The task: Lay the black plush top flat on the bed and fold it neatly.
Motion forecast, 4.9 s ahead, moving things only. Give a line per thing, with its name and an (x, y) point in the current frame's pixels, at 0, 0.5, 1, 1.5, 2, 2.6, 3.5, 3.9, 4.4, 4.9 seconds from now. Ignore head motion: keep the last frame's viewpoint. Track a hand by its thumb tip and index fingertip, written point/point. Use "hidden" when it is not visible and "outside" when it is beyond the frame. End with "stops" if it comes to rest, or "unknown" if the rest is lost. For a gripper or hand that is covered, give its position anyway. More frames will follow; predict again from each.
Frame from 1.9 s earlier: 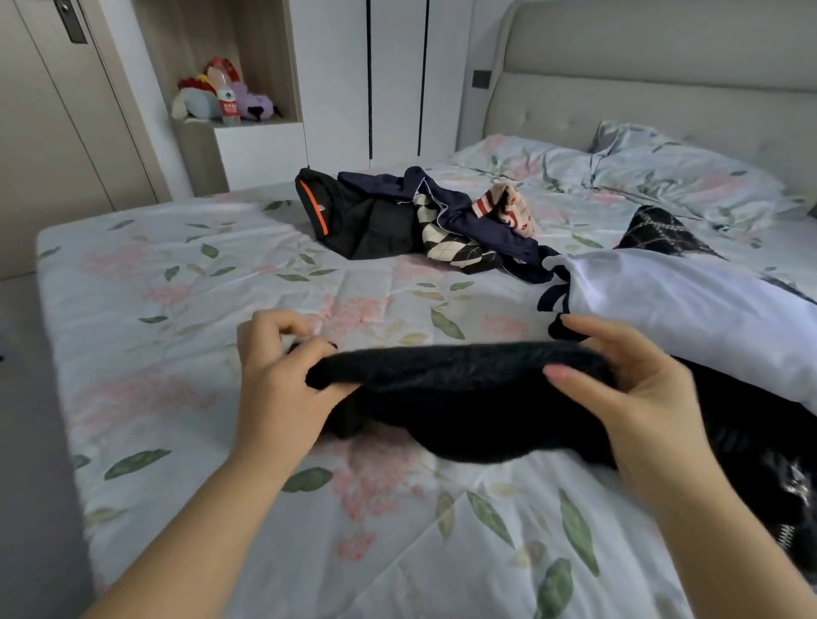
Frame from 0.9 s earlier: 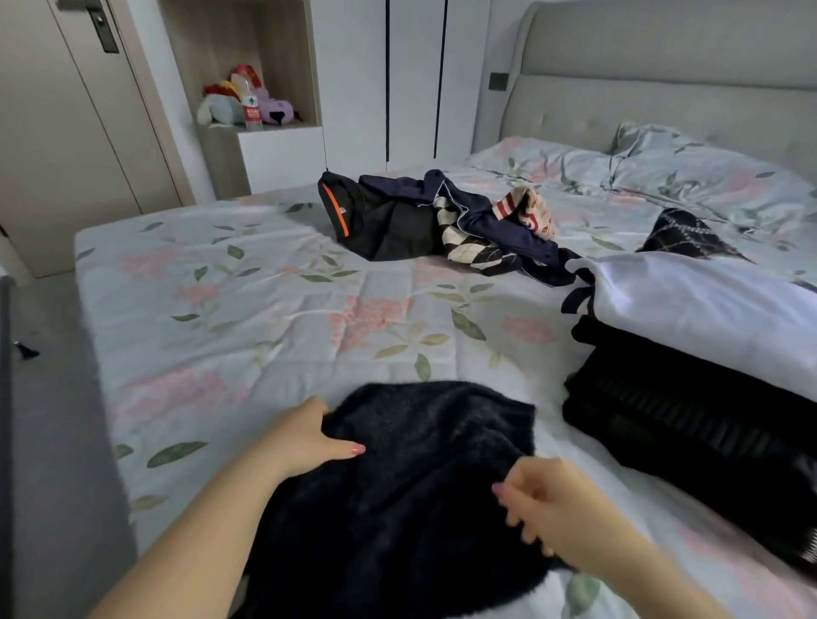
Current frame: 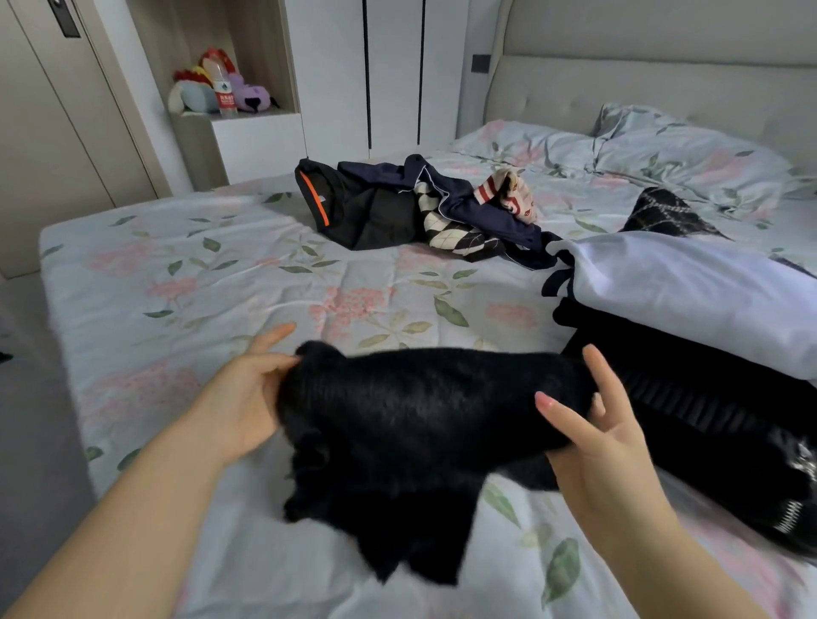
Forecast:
black plush top: (421, 434) (411, 448) (444, 366) (458, 362) (436, 359) (437, 440) (406, 552) (398, 567) (407, 565) (426, 497)
left hand: (299, 354)/(302, 321) (362, 415)/(356, 364) (338, 332)/(315, 274) (339, 310)/(330, 259) (328, 292)/(301, 279) (321, 294)/(301, 298) (230, 563)/(258, 537) (296, 528)/(310, 442) (326, 575)/(348, 506) (337, 477)/(335, 457)
right hand: (535, 405)/(575, 342) (493, 434)/(528, 350) (577, 309)/(573, 270) (616, 291)/(616, 246) (593, 335)/(585, 306) (581, 331)/(573, 322) (586, 606)/(548, 583) (493, 552)/(493, 491) (496, 573)/(488, 530) (520, 508)/(533, 454)

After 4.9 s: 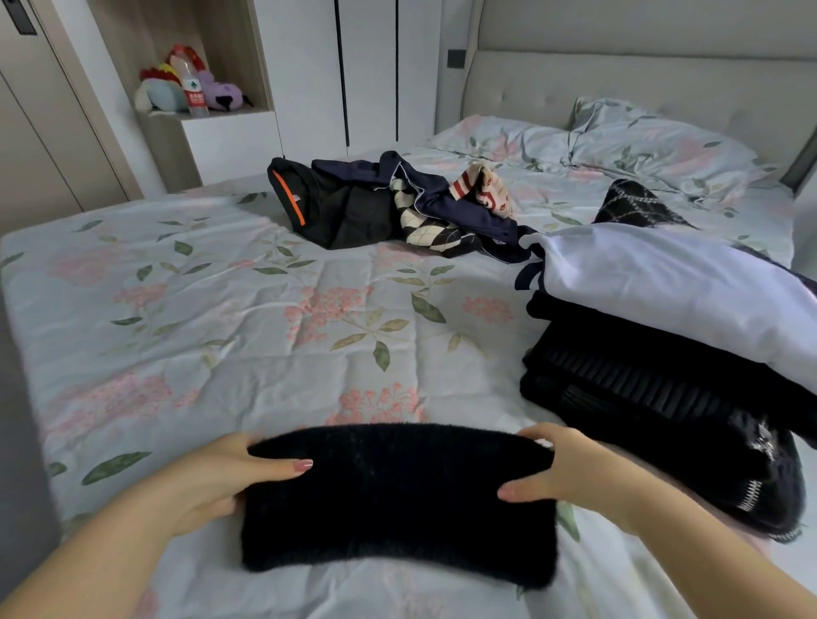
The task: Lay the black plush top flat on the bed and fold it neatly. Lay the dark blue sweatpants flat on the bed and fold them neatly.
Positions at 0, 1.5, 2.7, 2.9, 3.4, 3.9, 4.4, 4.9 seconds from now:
black plush top: (402, 495) (679, 275) (667, 247) stops
dark blue sweatpants: (444, 202) (444, 202) (444, 202) (444, 202) (425, 194) (426, 216) (356, 269) (404, 356)
left hand: (310, 480)/(310, 460) (634, 207)/(573, 202) (318, 299)/(310, 321) (331, 292)/(325, 309) (324, 247)/(318, 256) (324, 264)/(320, 283) (294, 381)/(288, 361) (426, 520)/(425, 491)
right hand: (493, 501)/(508, 447) outside (440, 246)/(455, 267) (430, 247)/(448, 253) (425, 229)/(452, 205) (427, 244)/(427, 250) (371, 361)/(383, 371) (453, 519)/(443, 499)

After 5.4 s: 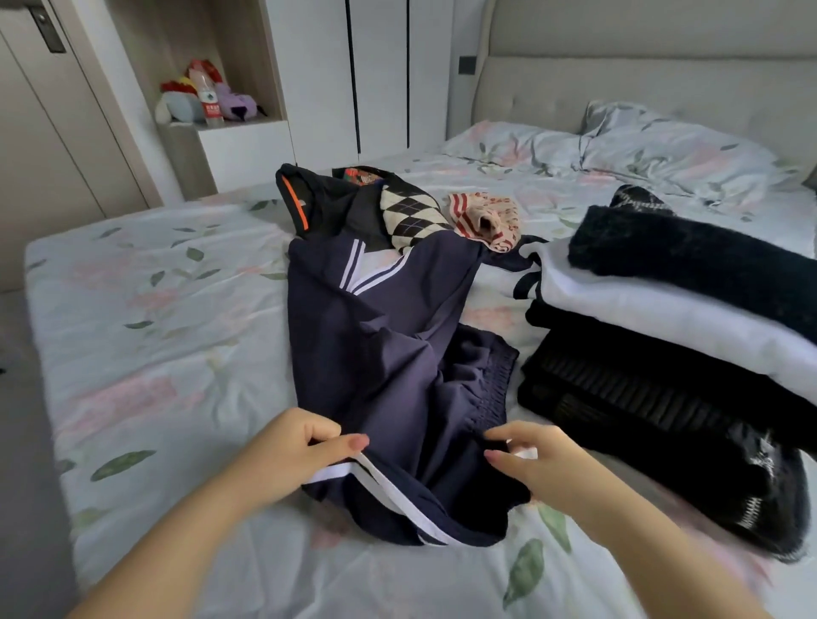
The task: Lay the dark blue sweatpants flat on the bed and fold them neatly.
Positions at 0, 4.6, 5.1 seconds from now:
dark blue sweatpants: (396, 383) (421, 497) (433, 474)
right hand: (482, 451)/(477, 438) (497, 430)/(494, 441) (501, 402)/(519, 403)

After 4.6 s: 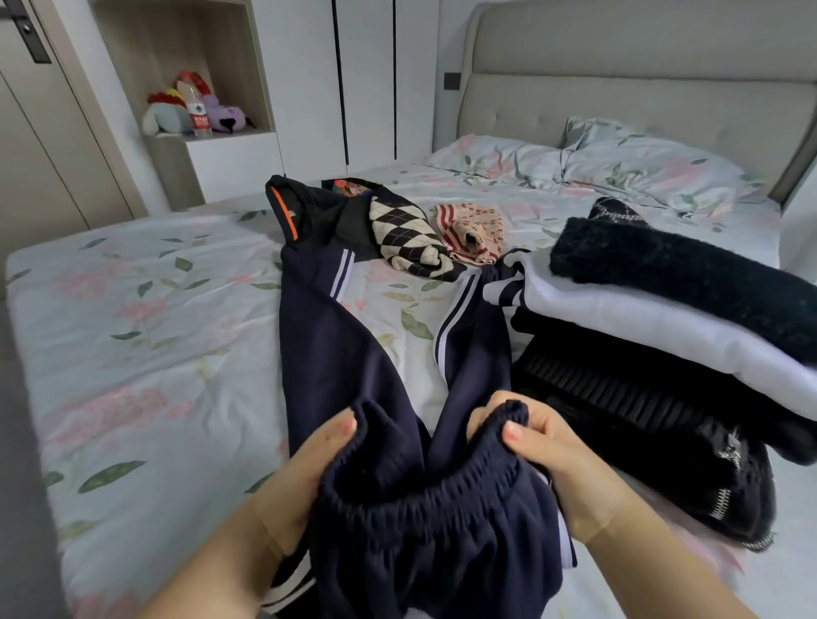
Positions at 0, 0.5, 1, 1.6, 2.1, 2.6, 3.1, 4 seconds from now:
dark blue sweatpants: (415, 491) (425, 474) (407, 468) (396, 450) (407, 430) (426, 433) hidden hidden
right hand: (485, 427)/(482, 438) (489, 403)/(506, 404) (422, 455)/(441, 417) (422, 471)/(455, 472) (431, 458)/(471, 454) (467, 417)/(462, 420) unknown

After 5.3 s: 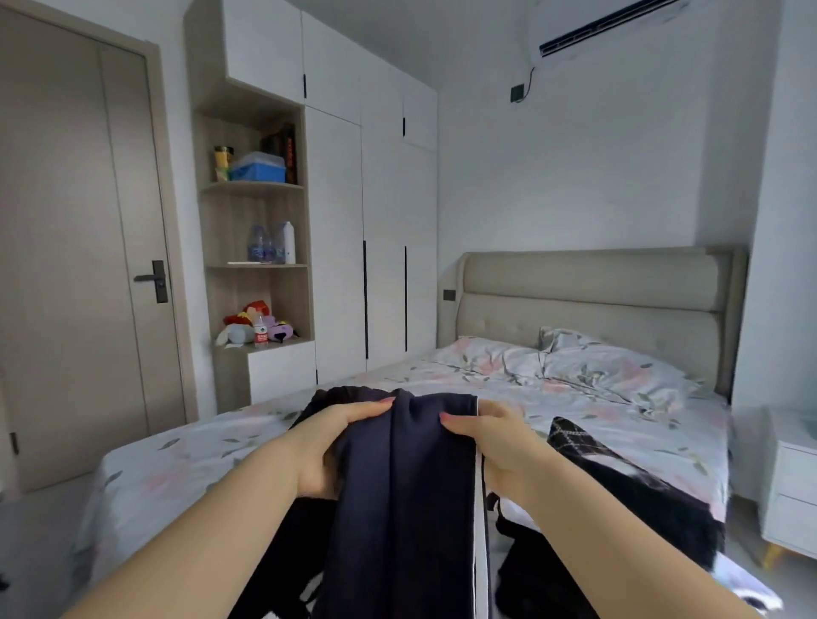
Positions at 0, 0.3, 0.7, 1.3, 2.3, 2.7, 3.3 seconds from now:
dark blue sweatpants: (402, 498) (390, 503) (418, 496) (435, 526) (381, 436) outside outside
left hand: (402, 412)/(403, 428) (352, 384)/(357, 381) (387, 372)/(374, 343) (387, 389)/(382, 361) (364, 386)/(352, 374) outside (347, 595)/(338, 603)
right hand: (440, 425)/(430, 418) (438, 377)/(450, 378) (470, 358)/(460, 344) (472, 384)/(464, 370) (435, 366)/(443, 369) outside (412, 587)/(439, 569)

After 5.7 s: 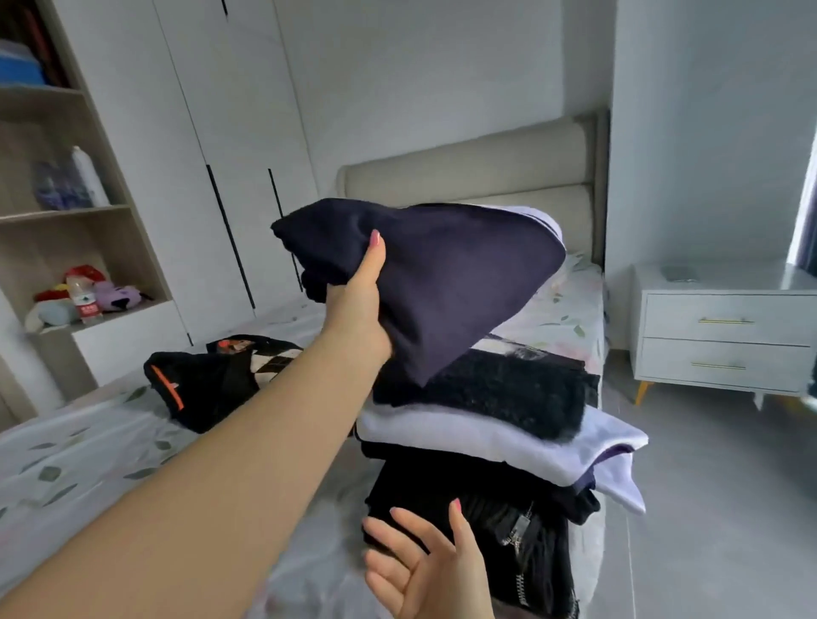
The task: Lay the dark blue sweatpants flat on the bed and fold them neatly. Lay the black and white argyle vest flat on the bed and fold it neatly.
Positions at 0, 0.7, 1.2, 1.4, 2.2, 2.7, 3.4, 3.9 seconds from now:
dark blue sweatpants: (434, 274) (470, 362) (455, 374) stops
black and white argyle vest: (272, 366) (272, 366) (272, 366) (272, 366) (272, 366) (272, 366) (255, 396) (210, 558)
left hand: (388, 225)/(380, 248) (425, 350)/(396, 357) (438, 378)/(424, 382) (425, 378)/(419, 390) (124, 582)/outside (81, 563)/(81, 602) (91, 556)/(98, 591) (145, 569)/(149, 609)
right hand: (444, 499)/(386, 528) (465, 488)/(419, 519) (469, 479)/(425, 504) (467, 481)/(422, 505) (340, 526)/(322, 573) (275, 418)/(304, 422) (288, 401)/(268, 427) (300, 531)/(270, 557)

